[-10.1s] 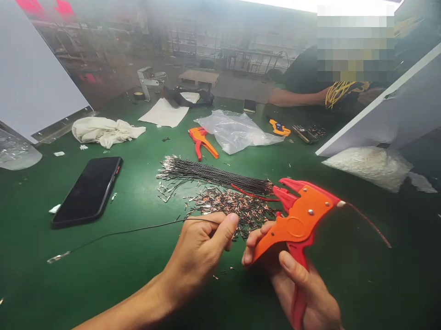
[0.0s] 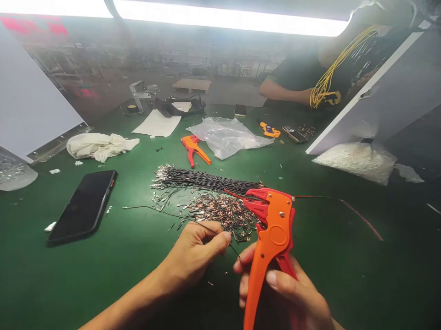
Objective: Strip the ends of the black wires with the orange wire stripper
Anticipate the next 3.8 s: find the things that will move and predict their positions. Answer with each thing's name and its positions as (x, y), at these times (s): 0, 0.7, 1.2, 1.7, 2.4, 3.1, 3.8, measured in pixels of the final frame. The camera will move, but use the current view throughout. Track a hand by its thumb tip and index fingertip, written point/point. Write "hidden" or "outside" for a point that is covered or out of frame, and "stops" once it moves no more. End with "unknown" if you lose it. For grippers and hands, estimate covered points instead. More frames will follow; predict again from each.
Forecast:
orange and red wire stripper: (276, 235) (264, 232) (268, 227) (265, 232) (269, 232) (275, 226) (278, 221)
single black wire: (187, 219) (184, 212) (179, 217) (172, 226) (170, 246) (169, 257) (192, 285)
left hand: (233, 233)/(218, 257) (225, 220)/(214, 243) (222, 215)/(213, 239) (222, 218)/(211, 239) (224, 227)/(223, 245) (219, 233)/(222, 249) (230, 246)/(218, 270)
right hand: (268, 272)/(249, 258) (245, 263)/(238, 257) (254, 255)/(241, 237) (251, 263)/(234, 243) (250, 267)/(241, 220) (258, 253)/(246, 218) (263, 245)/(251, 209)

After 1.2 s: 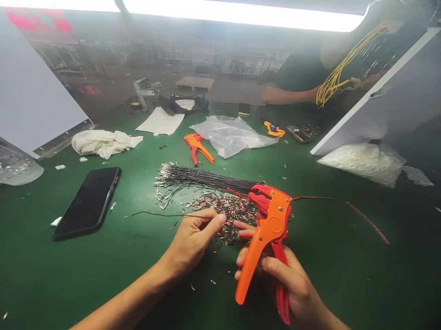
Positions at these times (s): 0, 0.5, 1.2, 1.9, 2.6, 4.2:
orange and red wire stripper: (272, 227) (270, 232) (274, 233) (280, 227) (283, 222) (265, 251)
single black wire: (183, 215) (176, 224) (174, 244) (173, 255) (196, 283) (169, 259)
left hand: (226, 215)/(217, 238) (226, 218)/(215, 238) (228, 226)/(227, 244) (223, 232)/(226, 248) (233, 246)/(222, 269) (213, 217)/(214, 248)
right hand: (258, 256)/(245, 237) (256, 264)/(237, 242) (254, 268)/(245, 219) (262, 254)/(250, 217) (268, 245)/(255, 209) (261, 305)/(233, 269)

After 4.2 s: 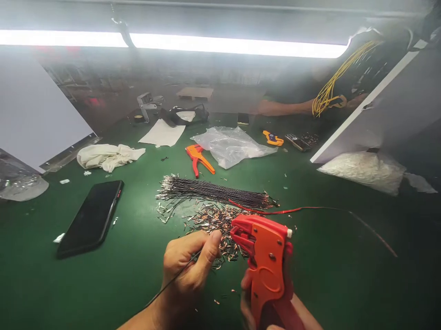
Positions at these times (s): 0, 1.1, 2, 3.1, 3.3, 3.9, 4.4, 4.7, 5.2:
orange and red wire stripper: (268, 269) (275, 251) (301, 247) (294, 261) (283, 261) (294, 265) (278, 267) (274, 267) (271, 265)
single black wire: (172, 280) (184, 307) hidden (186, 278) (170, 319) outside hidden hidden hidden
left hand: (215, 233)/(217, 266) (226, 255)/(217, 295) (249, 279)/(251, 239) (208, 236)/(217, 215) (215, 256)/(222, 218) (229, 249)/(229, 274) (228, 260)/(234, 279) (233, 268)/(239, 295) (234, 273)/(240, 305)
right hand: outside/(237, 288) (286, 318)/(243, 312) (277, 280)/(255, 234) (285, 311)/(254, 265) (274, 309)/(244, 252) (281, 311)/(252, 252) (269, 316)/(241, 272) (269, 317)/(232, 275) (263, 302)/(244, 294)

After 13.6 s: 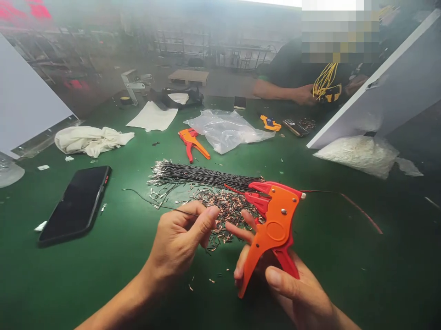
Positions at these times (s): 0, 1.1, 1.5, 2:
orange and red wire stripper: (275, 230) (265, 247) (260, 250) (260, 259)
single black wire: (169, 208) (179, 285) (170, 274) (153, 238)
left hand: (215, 208)/(209, 237) (219, 240)/(214, 278) (222, 243)/(219, 285) (213, 224)/(208, 280)
right hand: (267, 271)/(243, 232) (272, 313)/(231, 265) (259, 313)/(229, 267) (263, 328)/(227, 278)

